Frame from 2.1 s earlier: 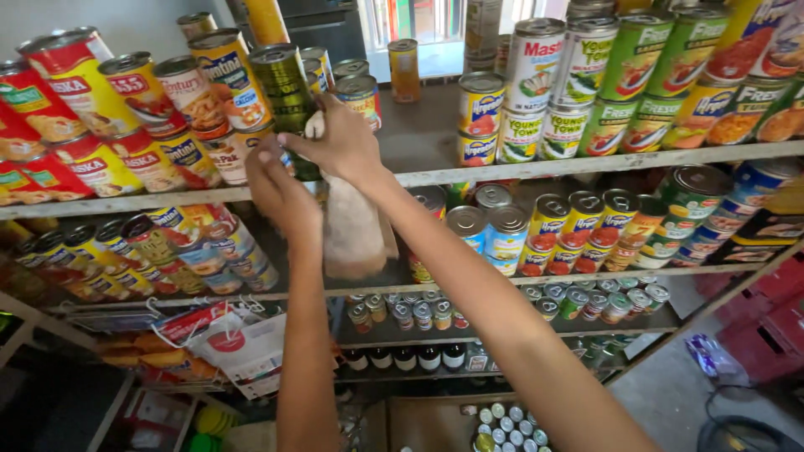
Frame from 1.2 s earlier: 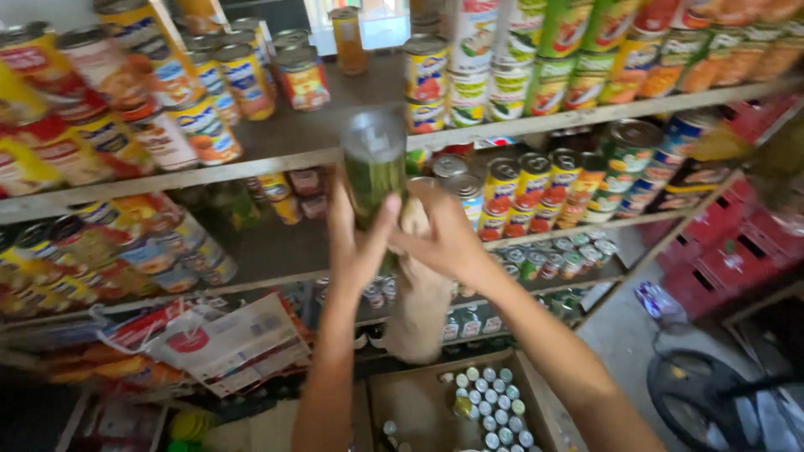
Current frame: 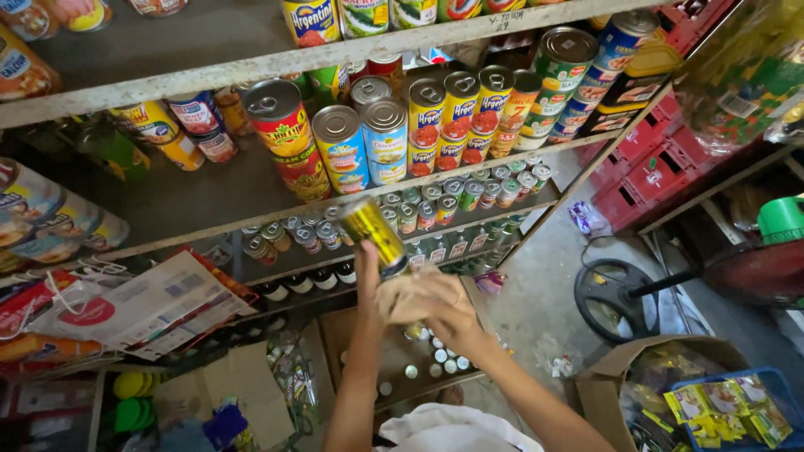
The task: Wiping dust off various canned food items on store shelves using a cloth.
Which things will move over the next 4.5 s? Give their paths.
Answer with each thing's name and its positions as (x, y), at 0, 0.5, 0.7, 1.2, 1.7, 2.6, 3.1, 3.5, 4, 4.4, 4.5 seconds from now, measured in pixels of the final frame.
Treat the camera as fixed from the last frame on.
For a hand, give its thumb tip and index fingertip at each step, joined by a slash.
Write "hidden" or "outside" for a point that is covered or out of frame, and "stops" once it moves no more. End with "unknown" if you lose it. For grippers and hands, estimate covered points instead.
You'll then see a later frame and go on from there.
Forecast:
beige cloth: (404, 299) (417, 271) (427, 259) (422, 280) (435, 269) (412, 263) (424, 245) (487, 284) (491, 245) (515, 228) (487, 247)
olive-gold can: (373, 235) (413, 298) (415, 294) (404, 304) (378, 270) (395, 248) (416, 246) (458, 246) (453, 232) (473, 241) (485, 225)
olive-gold can: (408, 320) hidden hidden hidden (384, 332) (404, 324) (423, 316) (447, 308) (460, 294) (482, 303) (486, 301)
left hand: (363, 247)/(387, 237) (434, 314)/(404, 267) (430, 317)/(397, 268) (419, 320)/(387, 272) (385, 290)/(370, 259) (400, 274)/(393, 248) (403, 256)/(408, 242) (435, 248)/(446, 248) (431, 238)/(439, 233) (452, 243)/(471, 237) (472, 249)/(475, 238)
right hand: (422, 310)/(411, 296) (427, 277)/(420, 264) (452, 248)/(436, 251) (423, 271)/(422, 274) (473, 234)/(461, 214) (412, 274)/(402, 243) (432, 271)/(424, 233) (469, 226)/(471, 202) (489, 247)/(484, 202) (526, 244)/(523, 200) (507, 268)/(495, 239)

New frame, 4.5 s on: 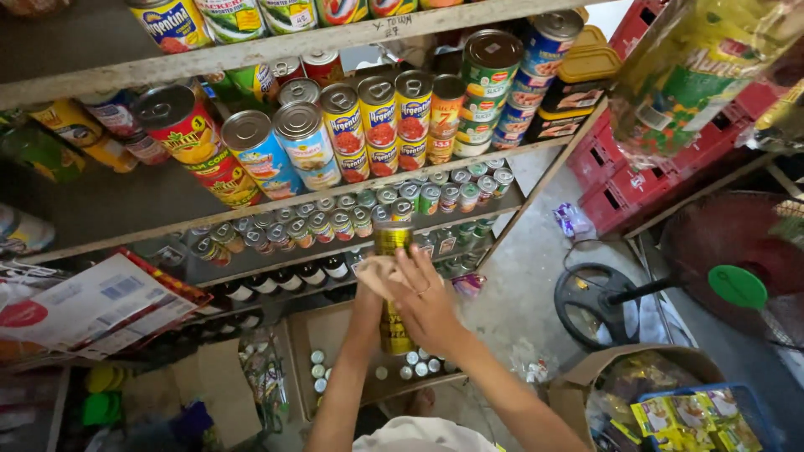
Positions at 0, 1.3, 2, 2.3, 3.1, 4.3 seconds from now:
beige cloth: (381, 275) (436, 269) (405, 306) (370, 308) (193, 222) (234, 204)
olive-gold can: (393, 249) (414, 250) (347, 249) (315, 238) outside (69, 2)
olive-gold can: (396, 326) (418, 327) (362, 321) (323, 314) hidden (89, 153)
left hand: (378, 273)/(390, 260) (397, 256)/(433, 257) (346, 258)/(362, 254) (338, 255)/(321, 239) (63, 60)/outside (98, 46)/(54, 18)
right hand: (400, 298)/(389, 267) (435, 303)/(422, 276) (401, 288)/(389, 273) (325, 277)/(338, 229) (100, 110)/outside (138, 129)/(129, 47)

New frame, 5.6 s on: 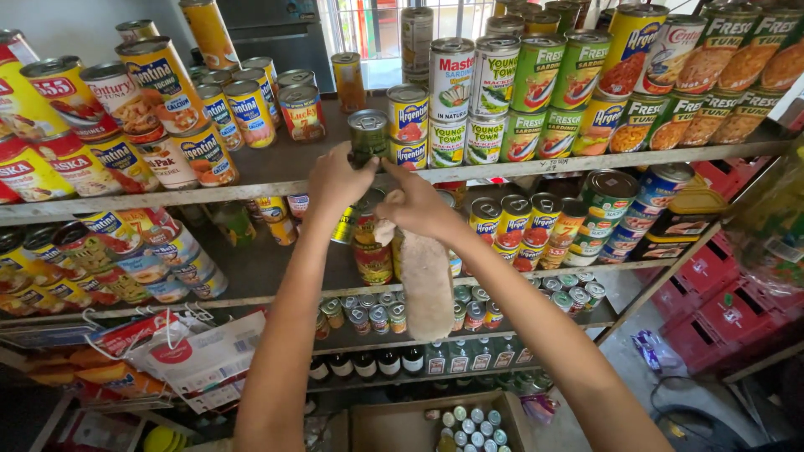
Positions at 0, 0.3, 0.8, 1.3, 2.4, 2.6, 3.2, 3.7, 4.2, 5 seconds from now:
beige cloth: (425, 274) (424, 271) (450, 290) (478, 349) (514, 366) (507, 377) (514, 387) (495, 359) (448, 338) (457, 357)
olive-gold can: (368, 138) (368, 136) (380, 153) stops
olive-gold can: (342, 223) (351, 224) (390, 254) (460, 360) (487, 385) (470, 362) (470, 370) (464, 372) (449, 385) (437, 370)
left hand: (375, 158)/(365, 156) (374, 157)/(363, 152) (380, 174)/(359, 158) (426, 310)/(438, 302) (507, 405)/(485, 361) (486, 385)/(464, 341) (486, 391)/(467, 346) (480, 395)/(460, 348) (426, 365)/(442, 352) (453, 382)/(439, 351)
right hand: (381, 212)/(385, 159) (381, 209)/(387, 160) (425, 223)/(425, 198) (477, 341)/(477, 312) (504, 361)/(513, 354) (500, 377)/(499, 363) (488, 361)/(501, 354) (486, 367)/(496, 358) (474, 360)/(469, 350) (458, 381)/(458, 368)

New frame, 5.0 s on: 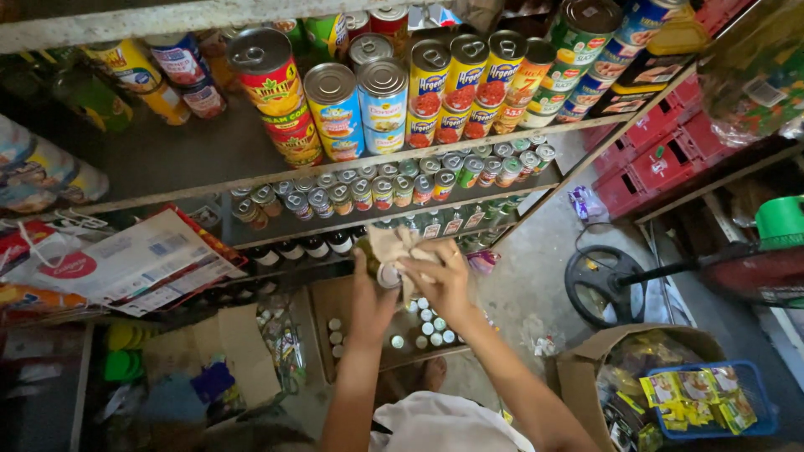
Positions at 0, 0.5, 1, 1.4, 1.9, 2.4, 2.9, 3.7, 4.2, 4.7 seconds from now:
beige cloth: (400, 251) (404, 235) (403, 252) (422, 244) (415, 211) (416, 233) (389, 209) (420, 245) (412, 258) (420, 274)
olive-gold can: (379, 264) (381, 251) (379, 259) (407, 262) (411, 248) (402, 250) (392, 252) (406, 262) (400, 252) (366, 233)
left hand: (398, 273)/(381, 243) (398, 270)/(358, 240) (404, 279)/(367, 241) (397, 270)/(392, 235) (407, 260)/(390, 231) (412, 266)/(401, 244) (399, 250)/(389, 217) (413, 256)/(407, 236) (378, 233)/(409, 230) (362, 237)/(358, 217)
right hand: (402, 275)/(401, 263) (416, 267)/(402, 254) (421, 276)/(402, 265) (438, 254)/(445, 219) (435, 240)/(428, 219) (398, 276)/(386, 237) (402, 251)/(396, 213) (437, 201)/(441, 230) (424, 222)/(408, 212) (397, 243)/(394, 223)

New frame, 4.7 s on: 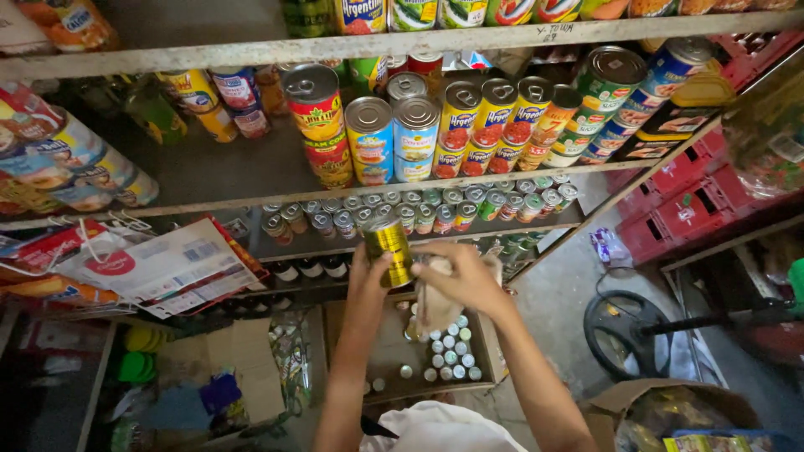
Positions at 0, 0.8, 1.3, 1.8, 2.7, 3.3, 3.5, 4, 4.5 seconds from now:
beige cloth: (440, 295) (360, 130) (374, 123) (372, 125) (370, 121) (360, 150) (315, 156) (183, 135) (181, 152)
olive-gold can: (389, 252) outside outside outside outside stops
yellow Argentina can: (69, 23) (69, 23) (69, 23) (69, 23) (69, 23) (69, 23) (69, 23) (88, 19) (110, 15)
left hand: (386, 257)/(383, 237) outside outside outside outside outside outside outside outside
right hand: (420, 263)/(418, 244) (315, 23)/outside (314, 19)/outside (313, 31)/outside (345, 43)/outside (308, 55)/(307, 18) (235, 45)/(234, 27) outside (98, 33)/outside

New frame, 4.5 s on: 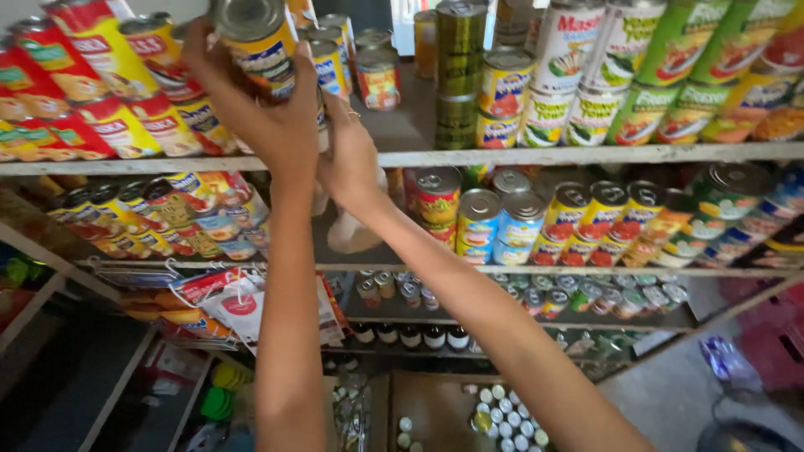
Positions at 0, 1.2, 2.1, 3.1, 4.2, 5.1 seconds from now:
beige cloth: (352, 226) (534, 283) (543, 277) (618, 385) (547, 369) (550, 382)
yellow Argentina can: (264, 48) (514, 197) (505, 203) (577, 378) (535, 338) (521, 338)
yellow Argentina can: (319, 126) (541, 176) stops
left hand: (304, 53)/(217, 22) (528, 207)/(504, 182) (522, 211)/(500, 192) (597, 411)/(584, 351) (520, 334)/(520, 320) (502, 329)/(508, 319)
right hand: (321, 143)/(326, 87) (534, 201)/(563, 168) (545, 213)/(568, 197) (610, 372)/(613, 354) (559, 376)/(560, 359) (540, 390)/(539, 375)

